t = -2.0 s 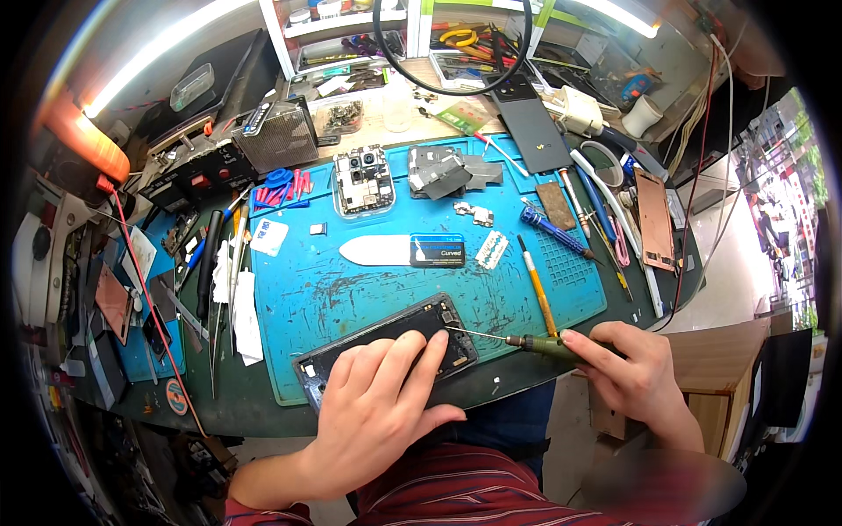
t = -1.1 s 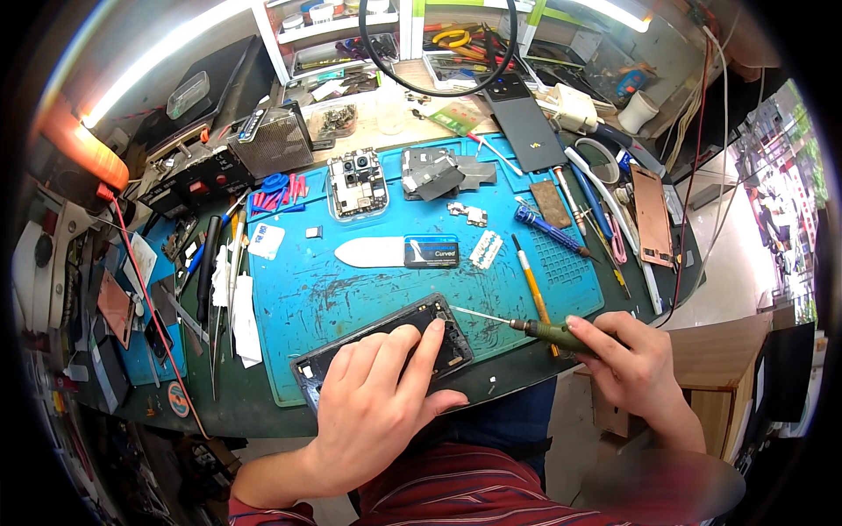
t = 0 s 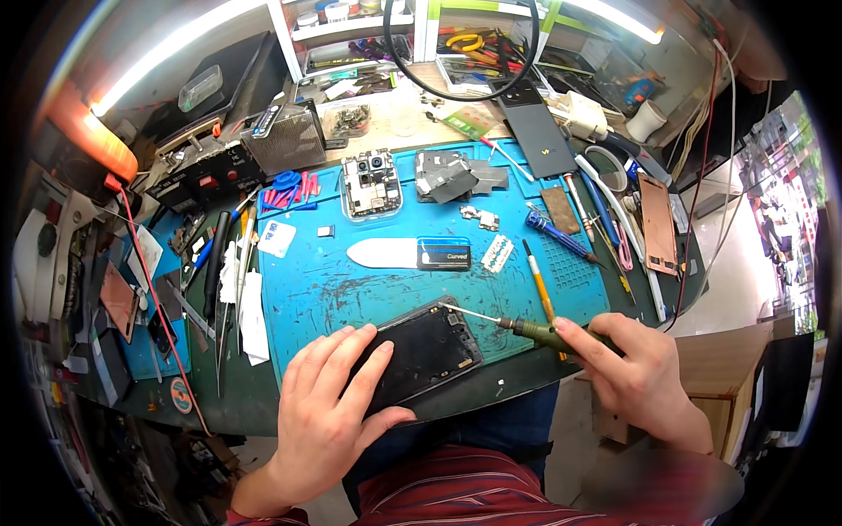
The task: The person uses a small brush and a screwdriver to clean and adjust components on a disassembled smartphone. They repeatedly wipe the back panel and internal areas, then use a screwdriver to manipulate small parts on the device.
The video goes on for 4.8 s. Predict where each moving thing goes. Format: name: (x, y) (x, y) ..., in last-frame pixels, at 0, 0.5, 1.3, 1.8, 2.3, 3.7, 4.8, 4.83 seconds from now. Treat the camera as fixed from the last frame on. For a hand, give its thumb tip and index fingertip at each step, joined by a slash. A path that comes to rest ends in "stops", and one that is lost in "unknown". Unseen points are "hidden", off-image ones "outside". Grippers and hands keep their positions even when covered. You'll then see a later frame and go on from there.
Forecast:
green electric rotary tool: (546, 335) (587, 304) (537, 429) (593, 353) (570, 357) (151, 444) hidden hidden
gold-handled precision knife: (543, 297) (543, 297) (543, 297) (543, 297) (543, 297) (548, 293) (552, 378) (550, 377)
left hand: (402, 419)/(384, 350) (392, 418)/(388, 351) (388, 436)/(390, 372) (339, 468)/(331, 456) (391, 419)/(407, 354) (163, 448)/(149, 428) (305, 416)/(300, 378) (337, 416)/(342, 374)
right hand: (590, 360)/(564, 325) (606, 340)/(604, 292) (563, 444)/(551, 407) (600, 387)/(609, 341) (595, 381)/(588, 346) (563, 336)/(559, 310) (533, 365)/(528, 339) (530, 368)/(526, 341)

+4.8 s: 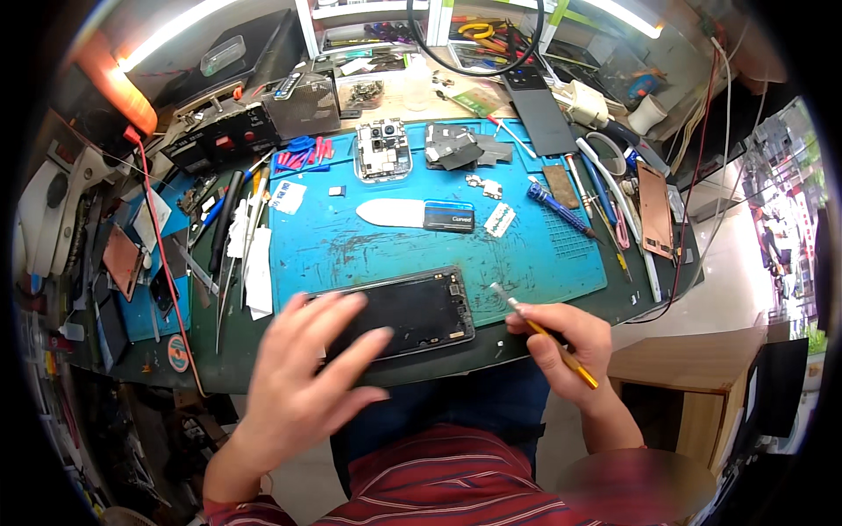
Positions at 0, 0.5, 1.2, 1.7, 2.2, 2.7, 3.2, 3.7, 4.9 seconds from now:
black smartphone frame: (391, 317) (391, 322) (394, 331) (394, 330) (396, 331) (395, 334) (394, 336) hidden (394, 337)
gold-handled precision knife: (550, 339) (527, 373) (515, 348) stops
left hand: (334, 377)/(343, 329) (411, 356)/(413, 292) (419, 366)/(417, 299) (420, 367)/(418, 299) stops
right hand: (530, 332)/(526, 305) (489, 350)/(488, 333) (478, 331)/(478, 311) stops

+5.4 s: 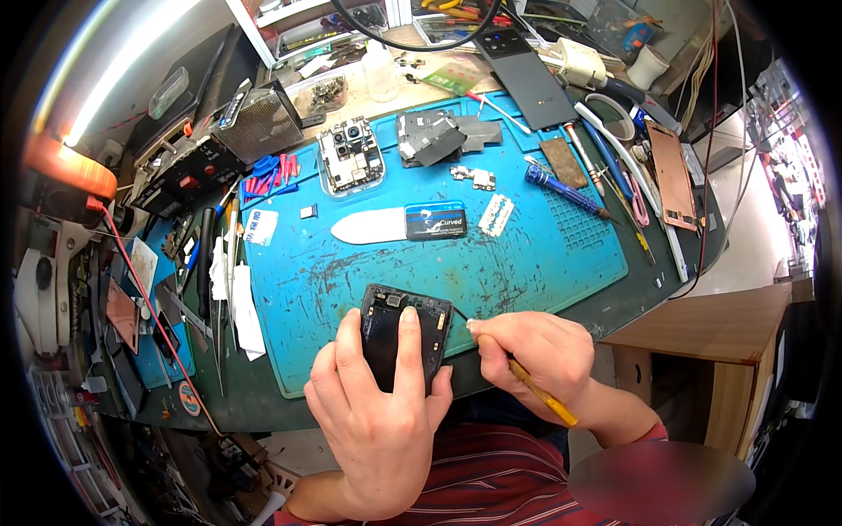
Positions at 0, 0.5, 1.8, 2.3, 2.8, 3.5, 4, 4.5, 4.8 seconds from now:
gold-handled precision knife: (518, 371) (516, 373) (516, 366) (503, 353) (499, 350) (528, 342) (510, 344) (518, 334) (506, 330)
left hand: (429, 377)/(410, 316) (428, 377)/(413, 318) (430, 377)/(415, 317) (433, 377)/(418, 316) (434, 376)/(419, 315) (423, 378)/(422, 313) (425, 378)/(423, 313) (425, 380)/(428, 316) (426, 394)/(423, 330)
right hand: (478, 340)/(480, 327) (469, 344)/(475, 327) (470, 341)/(464, 321) (468, 339)/(460, 317) (462, 340)/(454, 315) (482, 331)/(473, 308) (467, 331)/(456, 303) (470, 316)/(466, 289) (464, 319)/(454, 291)

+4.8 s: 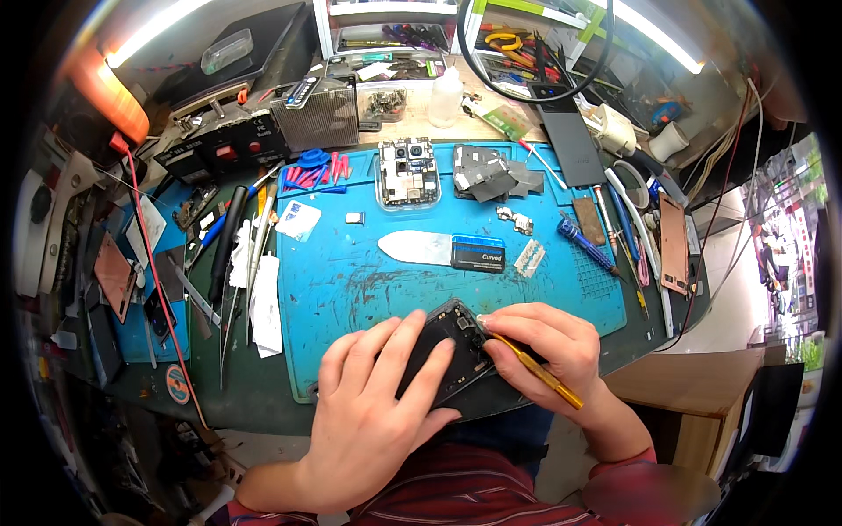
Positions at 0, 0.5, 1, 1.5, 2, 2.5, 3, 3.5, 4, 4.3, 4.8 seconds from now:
black smartphone frame: (414, 368) (419, 368) (417, 367) (415, 368) (416, 367) (417, 366) (416, 366) (416, 366) (415, 366) (414, 371) (390, 373)
gold-handled precision knife: (526, 360) (540, 338) (546, 292) (543, 298) (547, 313) (549, 311) (544, 296) (544, 285) (538, 281) (558, 297) (558, 385)
right hand: (486, 347)/(487, 320) (496, 329)/(489, 311) (499, 306)/(485, 295) (500, 307)/(488, 298) (502, 316)/(492, 302) (504, 316)/(493, 300) (497, 305)/(484, 295) (500, 297)/(485, 293) (498, 295)/(480, 290) (514, 303)/(497, 290) (512, 384)/(510, 361)

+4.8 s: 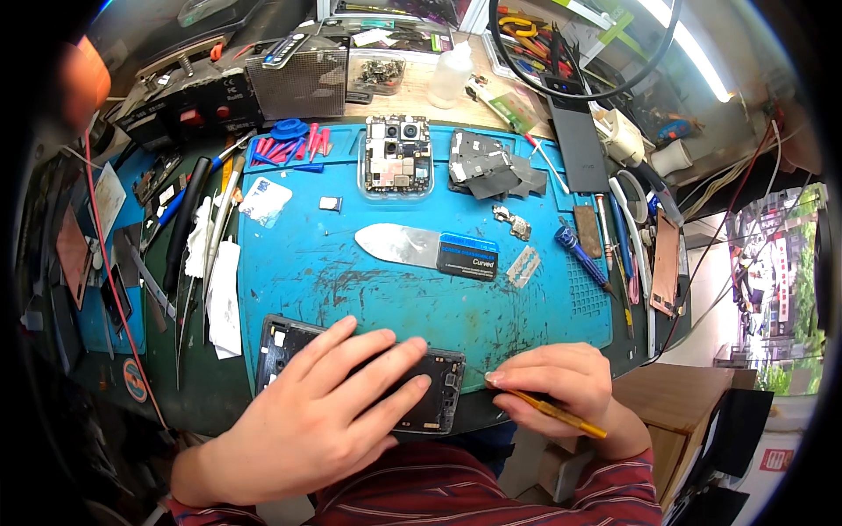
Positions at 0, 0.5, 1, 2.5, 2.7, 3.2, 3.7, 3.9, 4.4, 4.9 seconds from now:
gold-handled precision knife: (541, 406) (542, 407) (549, 392) (542, 378) (534, 376) (513, 375) (479, 364) (438, 354) (428, 348) (401, 331)
left hand: (377, 438)/(419, 386) (407, 439)/(413, 390) (404, 440)/(417, 390) unknown
right hand: (491, 399)/(493, 378) (495, 397)/(495, 377) (496, 393)/(489, 369) (490, 380)/(482, 362) (485, 381)/(476, 361) (462, 380)/(451, 356) (423, 366)/(411, 343) (392, 358)/(379, 335) (367, 349)/(355, 329) (348, 343)/(332, 322)

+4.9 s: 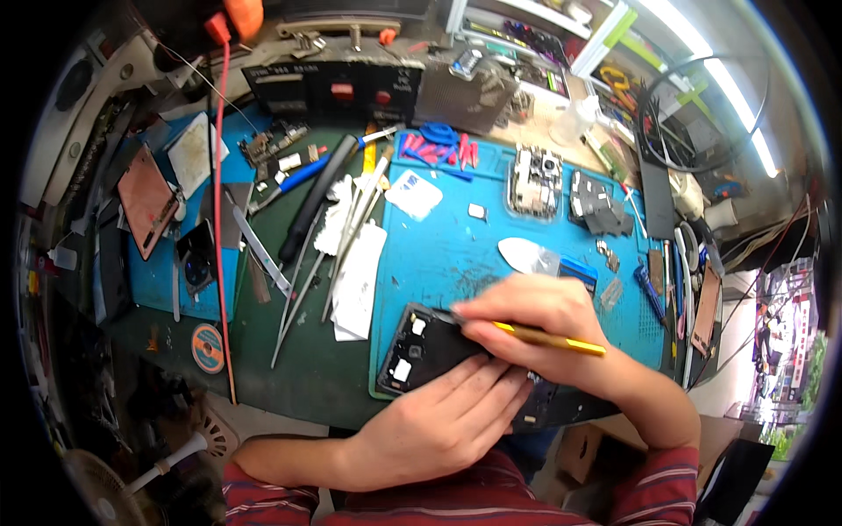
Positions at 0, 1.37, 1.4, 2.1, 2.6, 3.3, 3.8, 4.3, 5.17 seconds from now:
black smartphone frame: (463, 368) (466, 370) (466, 369) (466, 370) (466, 369) (468, 365) (468, 365) (469, 390) (473, 420)
gold-handled precision knife: (522, 333) (544, 346) (539, 345) (530, 349) (531, 346) (571, 413) (541, 348) (595, 408) (570, 393)
left hand: (499, 419)/(519, 376) (499, 421)/(515, 381) (499, 421)/(515, 381) (492, 423)/(514, 381) (492, 421)/(514, 379) (474, 426)/(472, 411) (416, 432)/(411, 399) (465, 410)/(495, 376) (460, 426)/(488, 408)
right hand: (469, 339)/(460, 317) (500, 354)/(483, 334) (499, 353)/(482, 333) (495, 351)/(478, 334) (490, 351)/(472, 333) (521, 415)/(500, 411) (496, 353)/(495, 311) (557, 392)/(537, 360) (530, 374)/(533, 351)

